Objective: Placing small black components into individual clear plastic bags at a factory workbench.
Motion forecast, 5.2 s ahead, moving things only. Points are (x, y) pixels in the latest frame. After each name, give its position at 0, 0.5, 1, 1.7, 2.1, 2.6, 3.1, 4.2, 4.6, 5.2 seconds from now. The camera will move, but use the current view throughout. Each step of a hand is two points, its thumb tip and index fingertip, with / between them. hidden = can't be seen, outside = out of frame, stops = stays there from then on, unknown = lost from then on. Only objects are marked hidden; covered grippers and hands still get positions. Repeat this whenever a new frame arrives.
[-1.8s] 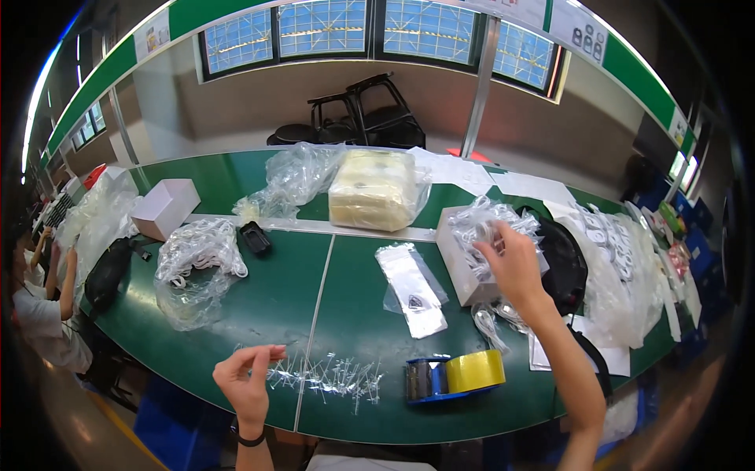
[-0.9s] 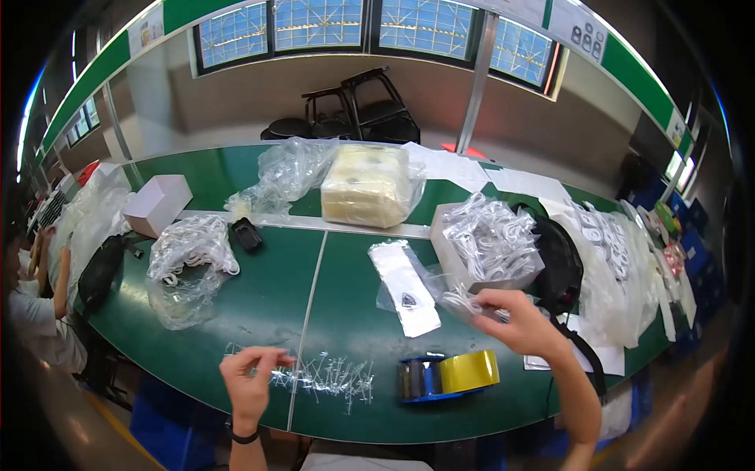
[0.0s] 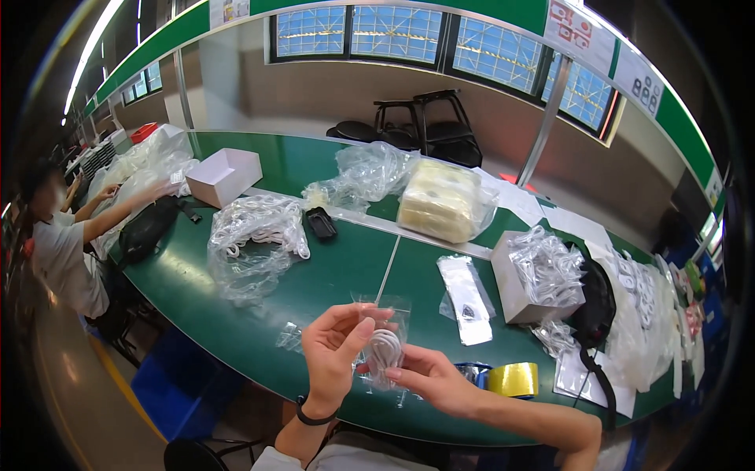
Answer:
coiled white cable in clear bag: (382, 351) (357, 324) (349, 338) (361, 338) (364, 350) (371, 360) (377, 370) (324, 374) stops
thin clear peel-off strip: hidden hidden hidden hidden hidden hidden (417, 321) (423, 367) stops
left hand: (366, 323)/(371, 303) (380, 336)/(356, 291) (322, 311)/(356, 311) (348, 314)/(357, 310) (356, 323)/(356, 315) (379, 337)/(379, 326) (373, 347)/(374, 344) (307, 349)/(313, 351) (304, 352)/(310, 353) (302, 354)/(310, 356)
right hand: (388, 373)/(371, 354) (371, 352)/(373, 331) (372, 322)/(388, 291) (381, 309)/(383, 299) (373, 327)/(369, 311) (392, 333)/(397, 327) (431, 309)/(428, 310) (428, 382)/(430, 362) (430, 377)/(436, 365) (424, 390)/(428, 385)

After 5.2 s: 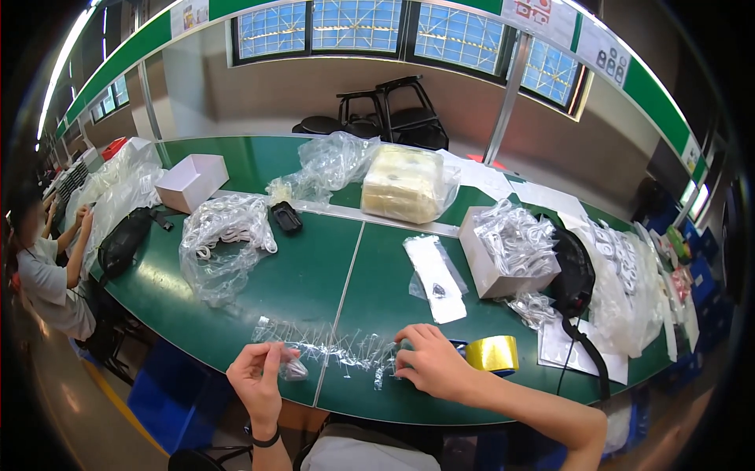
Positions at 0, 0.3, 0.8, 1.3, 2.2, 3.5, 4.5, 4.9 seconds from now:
coiled white cable in clear bag: (294, 369) (291, 371) (281, 374) (274, 372) (323, 354) (390, 383) (408, 377) (437, 310)
left hand: (272, 344)/(280, 347) (270, 346)/(278, 349) (262, 349)/(270, 352) (255, 348)/(263, 350) (307, 335)/(312, 332) (350, 377)/(363, 370) (405, 369)/(405, 357) (405, 335)/(398, 295)
right hand: (400, 373)/(404, 367) (402, 370)/(407, 362) (405, 367)/(409, 325) (408, 363)/(412, 317) (383, 306)/(388, 293) (435, 364)/(408, 361) (420, 369)/(420, 350) (453, 320)/(455, 300)

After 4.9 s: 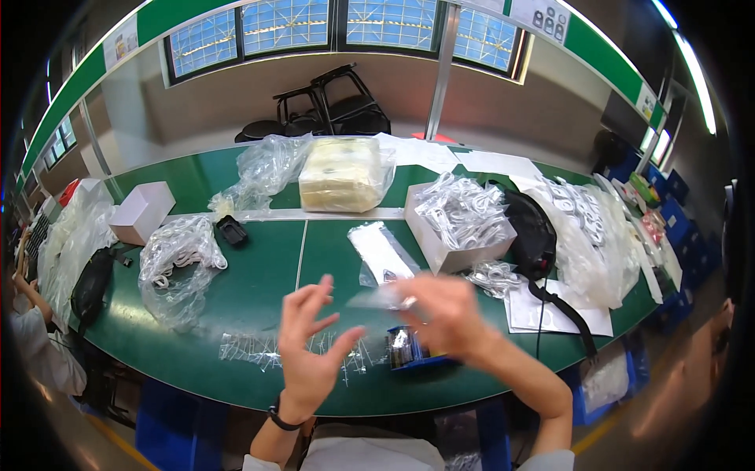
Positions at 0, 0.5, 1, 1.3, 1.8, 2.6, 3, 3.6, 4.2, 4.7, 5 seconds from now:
coiled white cable in clear bag: hidden hidden (509, 252) (404, 322) (318, 349) (303, 346) (294, 340) (297, 339) (298, 355) (299, 367) (249, 367)
thin clear peel-off strip: hidden hidden hidden hidden hidden hidden hidden hidden hidden (342, 287) (359, 315)
left hand: (354, 329)/(337, 290) (297, 338)/(292, 315) (312, 342)/(309, 318) (356, 327)/(355, 290) (307, 312)/(317, 297) (304, 319)/(324, 317) (300, 322)/(301, 308) (291, 314)/(286, 301) (308, 333)/(305, 317) (281, 329)/(281, 328) (228, 339)/(229, 337)
right hand: (403, 306)/(399, 285) (494, 247)/(497, 237) (507, 260)/(507, 248) (404, 310)/(381, 306) (323, 349)/(303, 341) (305, 326)/(295, 317) (290, 307)/(299, 303) (304, 310)/(292, 295) (321, 321)/(318, 314) (364, 268)/(358, 275) (367, 298)/(367, 297)

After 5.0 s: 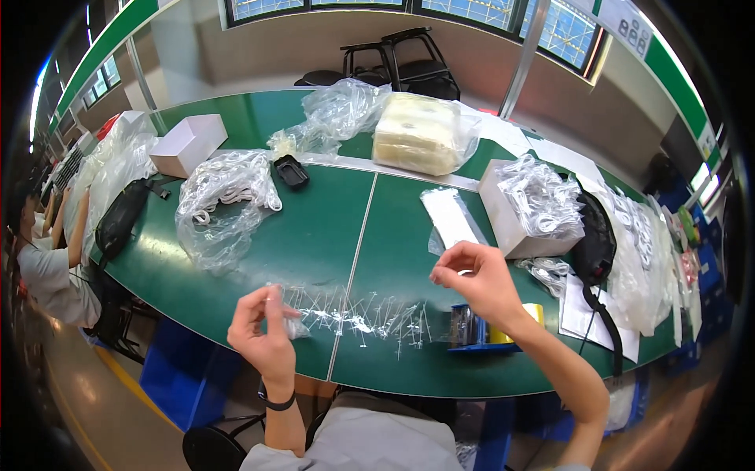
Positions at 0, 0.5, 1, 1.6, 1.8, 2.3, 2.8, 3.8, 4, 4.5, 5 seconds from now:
coiled white cable in clear bag: (294, 327) (261, 332) (255, 340) (319, 326) (325, 320) (336, 322) (358, 323) (357, 329) (362, 353) (371, 350) (379, 350)
thin clear peel-off strip: (427, 286) (364, 330) hidden hidden hidden hidden hidden hidden hidden hidden hidden
left hand: (274, 293)/(276, 291) (234, 298)/(237, 295) (230, 309)/(234, 308) (297, 309)/(292, 304) (307, 306)/(301, 302) (328, 316)/(322, 294) (347, 321)/(337, 311) (337, 324)/(336, 319) (338, 334)/(338, 319) (342, 335)/(351, 321) (346, 362)/(357, 351)
right hand: (440, 268)/(440, 267) (380, 337)/(378, 329) (376, 373)/(371, 338) (322, 346)/(321, 305) (336, 319)/(334, 309) (349, 306)/(344, 304) (369, 305)/(364, 302) (376, 315)/(371, 308) (381, 324)/(375, 318) (408, 334)/(398, 326) (415, 345)/(400, 334)

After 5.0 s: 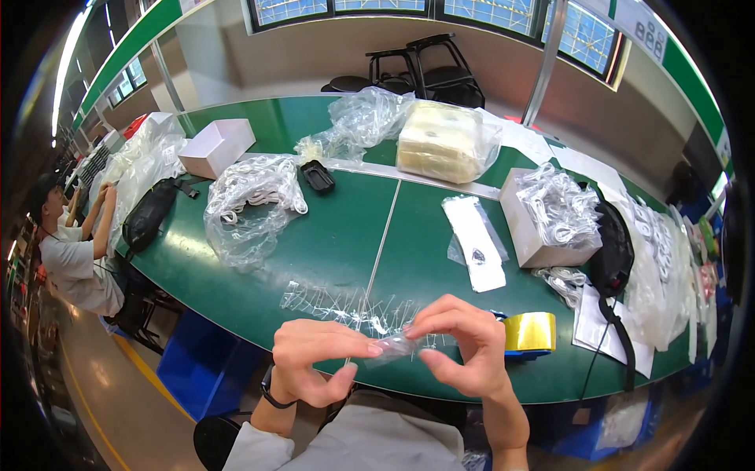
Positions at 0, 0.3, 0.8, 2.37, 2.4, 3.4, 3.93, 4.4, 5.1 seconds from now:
coiled white cable in clear bag: hidden hidden hidden (571, 281) (576, 274) (374, 313) (371, 316) (375, 318) (382, 323)
left hand: (359, 358)/(370, 347) (369, 341)/(370, 332) (380, 335)/(369, 319) (353, 314)/(357, 320) (351, 312)/(355, 318) (366, 292)/(373, 284) (366, 298)/(368, 287) (379, 310)/(375, 298) (377, 302)/(376, 298)
right hand: (426, 345)/(411, 333) (412, 334)/(412, 313) (403, 335)/(411, 312) (578, 297)/(581, 293) (578, 294)/(581, 289) (383, 277)/(390, 274) (379, 296)/(375, 282) (394, 305)/(397, 298) (387, 291)/(384, 284)

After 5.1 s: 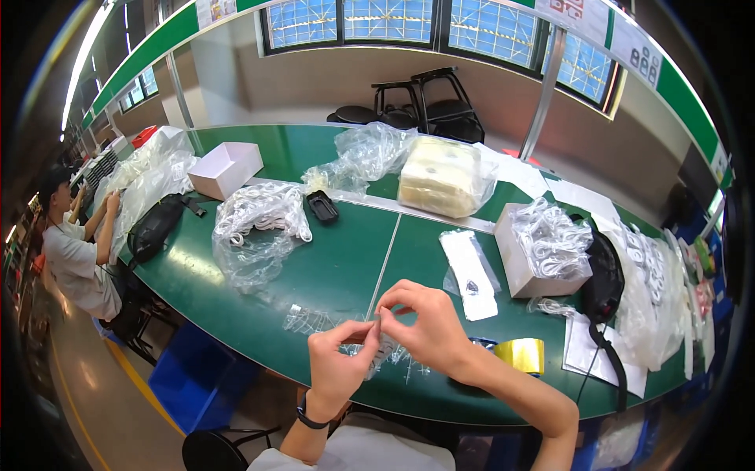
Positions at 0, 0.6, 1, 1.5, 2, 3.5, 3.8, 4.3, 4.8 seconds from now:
coiled white cable in clear bag: (380, 345) (378, 335) (354, 335) (278, 345) (261, 350) (269, 349) (291, 345) (342, 354) (361, 362)
thin clear peel-off strip: hidden (376, 302) (395, 280) (405, 327) (345, 320) (356, 312) hidden hidden hidden
left hand: (376, 326)/(375, 322) (371, 316)/(372, 316) (338, 319)/(343, 319) (257, 334)/(262, 334) (240, 340)/(245, 339) (257, 336)/(261, 336) (276, 329)/(281, 329) (316, 333)/(323, 331) (335, 352)/(343, 348)
right hand: (386, 316)/(383, 309) (391, 297)/(389, 291) (417, 260)/(407, 267) (412, 315)/(413, 314) (353, 317)/(351, 310) (358, 303)/(362, 303) (357, 298)/(361, 299) (358, 340)/(355, 331) (387, 354)/(379, 347)

